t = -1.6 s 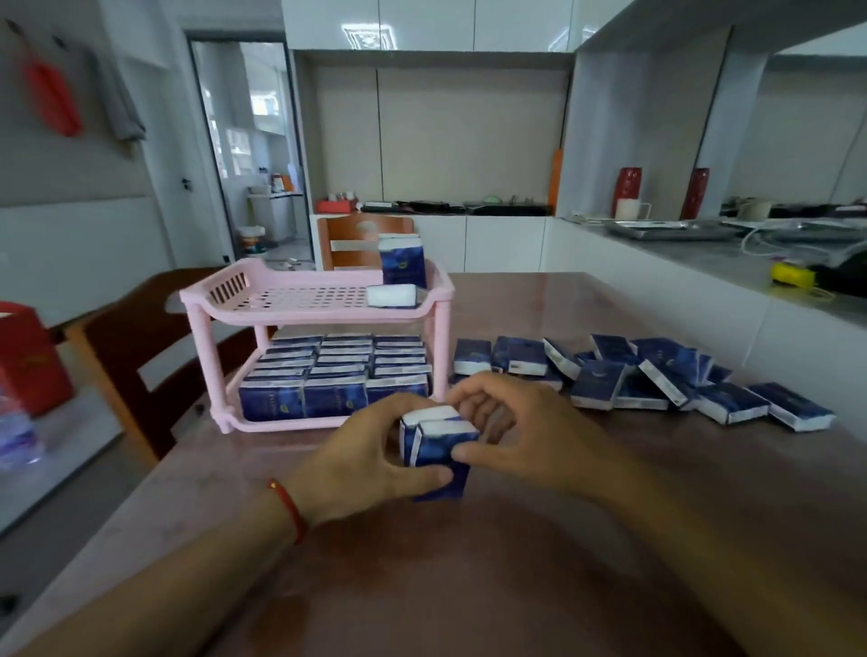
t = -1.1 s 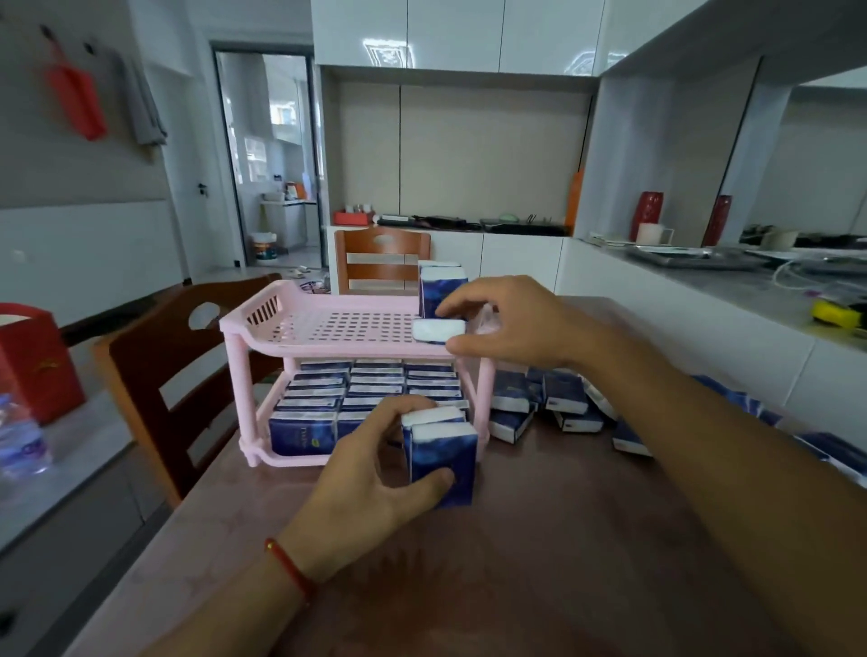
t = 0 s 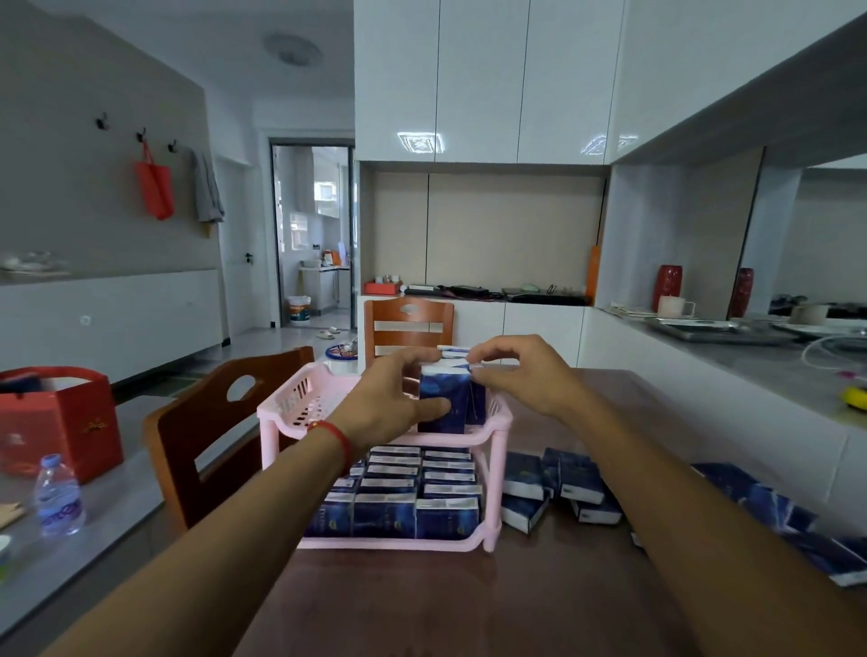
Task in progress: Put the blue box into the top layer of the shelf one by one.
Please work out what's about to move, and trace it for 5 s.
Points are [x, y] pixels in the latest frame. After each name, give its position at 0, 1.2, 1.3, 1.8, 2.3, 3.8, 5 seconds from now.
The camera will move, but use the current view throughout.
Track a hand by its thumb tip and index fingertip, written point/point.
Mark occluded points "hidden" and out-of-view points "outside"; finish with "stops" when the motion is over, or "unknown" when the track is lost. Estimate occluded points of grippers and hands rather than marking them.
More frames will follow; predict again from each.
pair of blue boxes: [444, 397] [464, 400] stops
small blue box: [475, 390] [462, 365] [462, 365] [461, 366] [460, 368] hidden hidden
small blue box: hidden hidden hidden hidden hidden [613, 537] [586, 531]
small blue box: hidden hidden hidden hidden hidden [659, 533] [627, 550]
left hand: [446, 407]/[442, 356] [442, 318]/[468, 346] [449, 323]/[476, 349] [439, 320]/[470, 350] [430, 315]/[453, 346] [604, 536]/[605, 511] [604, 560]/[595, 481]
right hand: [473, 371]/[469, 361] [477, 309]/[450, 335] [474, 312]/[456, 337] [482, 316]/[450, 344] [573, 373]/[549, 378] [669, 566]/[646, 506] [634, 560]/[631, 504]

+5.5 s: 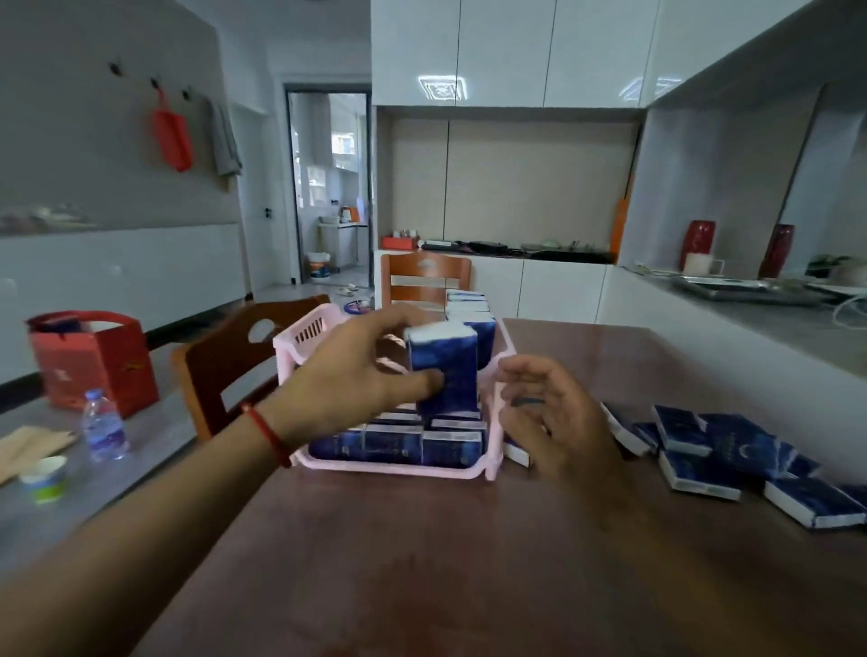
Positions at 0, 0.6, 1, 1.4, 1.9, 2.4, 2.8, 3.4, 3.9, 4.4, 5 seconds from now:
small blue box: [436, 355] [419, 305] [428, 312] [428, 315] [431, 315] [431, 314] [432, 306] stops
small blue box: [444, 370] [420, 315] [428, 322] stops
small blue box: [814, 503] [814, 503] [814, 503] [814, 503] [814, 503] [814, 503] [814, 503] [787, 495] [755, 502] [706, 540] [665, 486]
left hand: [438, 379]/[441, 331] [412, 317]/[418, 295] [421, 323]/[430, 300] [422, 326]/[425, 293] [421, 333]/[426, 285] [426, 335]/[425, 280] [412, 298]/[427, 278] [678, 521]/[714, 501] [717, 536]/[719, 481] [749, 570]/[734, 492] [691, 511]/[660, 453]
right hand: [505, 411]/[502, 367] [511, 311]/[517, 290] [521, 315]/[522, 294] [522, 319]/[520, 298] [518, 313]/[518, 295] [518, 317]/[518, 299] [548, 319]/[544, 305] [772, 496]/[798, 484] [750, 484]/[778, 484] [760, 490]/[756, 499] [841, 475]/outside

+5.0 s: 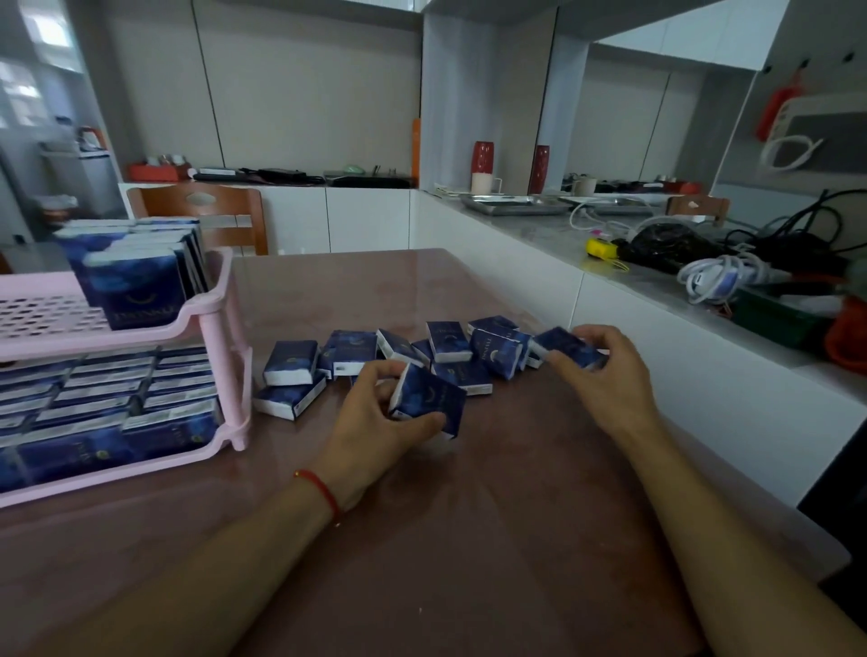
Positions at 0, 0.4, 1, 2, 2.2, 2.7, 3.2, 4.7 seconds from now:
small blue box: [429, 400] [404, 396] [198, 470] outside [25, 262] [76, 266] [88, 267] [69, 260]
small blue box: [569, 350] [467, 402] [234, 480] outside [16, 285] [71, 285] [85, 288] [66, 287]
small blue box: [291, 362] [291, 362] [291, 362] [291, 362] [291, 362] [291, 362] [291, 362] [284, 411]
left hand: [442, 419]/[415, 371] [411, 407]/[393, 371] [265, 493]/[246, 429] outside [50, 283]/[44, 237] [92, 287]/[66, 239] [96, 313]/[86, 242] [256, 452]/[232, 389]
right hand: [553, 352]/[574, 331] [477, 393]/[465, 365] [269, 447]/[272, 384] [99, 188]/[79, 172] [154, 221]/[138, 205] [134, 278]/[162, 224] [143, 297]/[161, 218] [296, 380]/[279, 375]

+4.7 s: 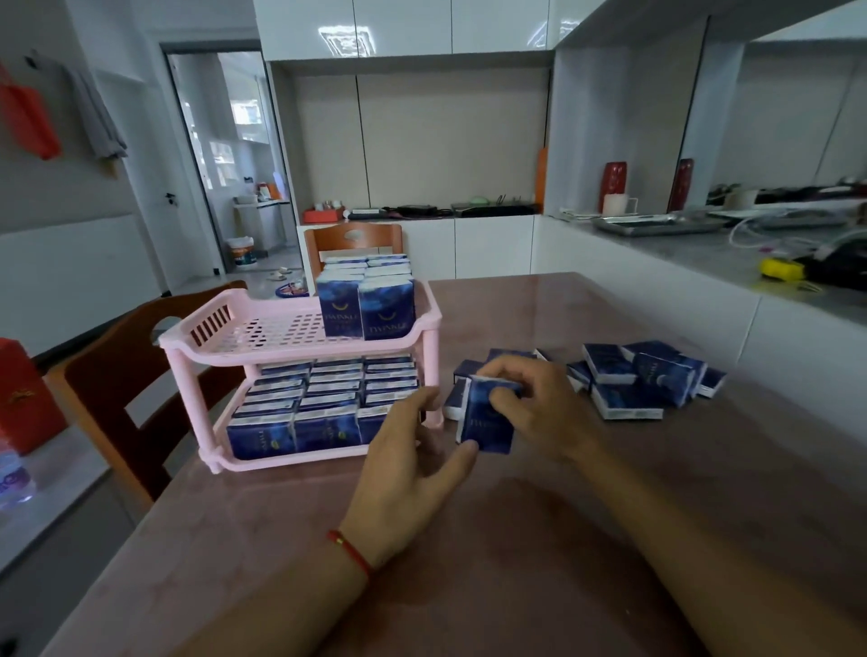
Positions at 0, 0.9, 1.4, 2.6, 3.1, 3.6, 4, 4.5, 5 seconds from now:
small blue box: [489, 413] [447, 406] [421, 404] [331, 297] [334, 296] [334, 296] hidden hidden hidden
small blue box: hidden [498, 352] [418, 360] [334, 314] stops
small blue box: hidden hidden hidden [522, 388] [522, 388] [522, 388] [516, 402] [418, 453] [403, 450]
small blue box: [461, 404] [461, 404] [461, 404] [461, 404] [461, 404] [461, 404] [461, 404] [461, 404] [480, 419]
left hand: [470, 445]/[445, 391] [438, 411]/[432, 403] [418, 381]/[406, 387] [329, 312]/[326, 299] [342, 327]/[333, 303] [428, 435]/[441, 410] [450, 478]/[465, 460] [447, 437]/[452, 429] [429, 442]/[425, 424]
right hand: [495, 388]/[477, 383] [500, 357]/[505, 331] [436, 412]/[426, 374] [420, 422]/[412, 363] [432, 412]/[423, 362] [510, 398]/[526, 381] [513, 419]/[540, 393] [470, 467]/[460, 436] [472, 437]/[461, 397]

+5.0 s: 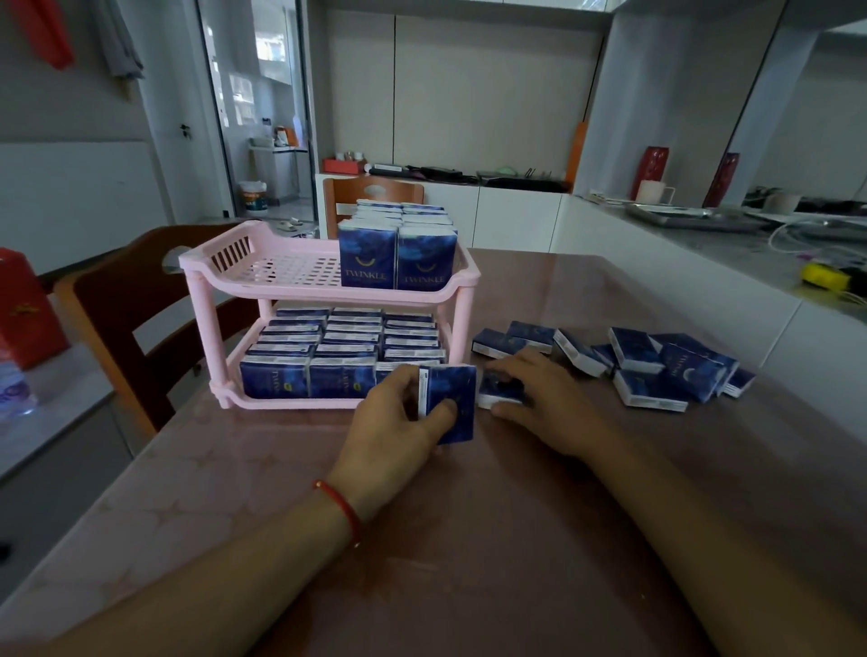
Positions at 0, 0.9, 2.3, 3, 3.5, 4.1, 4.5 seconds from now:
small blue box: [447, 402] [443, 407] [333, 219] stops
small blue box: [500, 389] [463, 422] [330, 238] stops
small blue box: [581, 352] [581, 352] [581, 352] [581, 352] [575, 350] [569, 347] [546, 411]
left hand: [450, 403]/[448, 385] [461, 434]/[442, 384] [323, 249]/[330, 216] [306, 238]/[314, 176] [520, 407]/[547, 381] [519, 421]/[530, 382] [530, 419]/[525, 374]
right hand: [490, 406]/[482, 364] [472, 378]/[463, 359] [420, 419]/[401, 396] [428, 411]/[409, 390] [537, 353]/[545, 335] [591, 354]/[580, 326] [568, 330]/[566, 344]

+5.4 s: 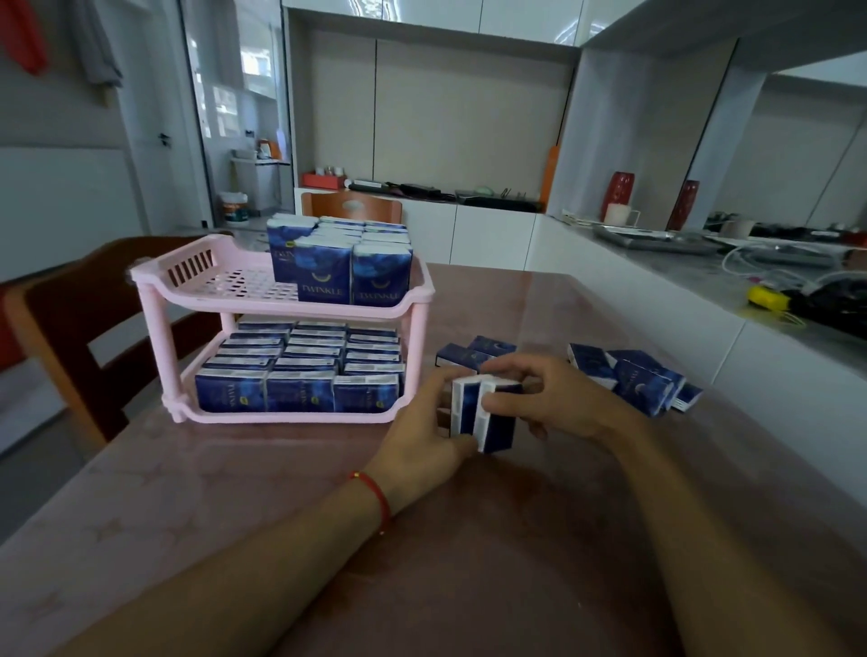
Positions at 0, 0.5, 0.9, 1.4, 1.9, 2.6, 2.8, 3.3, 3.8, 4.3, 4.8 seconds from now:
small blue box: [467, 408] [473, 409] [400, 423] [234, 212] [284, 247] [289, 246] [290, 246] [282, 245] stops
small blue box: [497, 413] [482, 426] [405, 442] [234, 227] [279, 261] stops
small blue box: [461, 358] [461, 358] [461, 358] [461, 358] [461, 358] [461, 358] [461, 358] [461, 358] [461, 358] [461, 393] [435, 428]
left hand: [474, 445]/[475, 378] [479, 450]/[472, 389] [398, 434]/[400, 394] [230, 227]/[234, 202] [272, 259]/[276, 229] [292, 297]/[292, 240] [295, 295]/[297, 241] [254, 246]/[243, 190] [430, 431]/[451, 407] [440, 424]/[437, 407] [430, 446]/[431, 401]
right hand: [486, 399]/[482, 368] [476, 438]/[479, 393] [412, 436]/[409, 398] [385, 413]/[368, 428] [373, 422]/[364, 436] [397, 412]/[390, 406] [398, 411]/[392, 405] [467, 376]/[466, 372] [457, 383]/[473, 366] [456, 406]/[469, 377] [500, 360]/[512, 335]

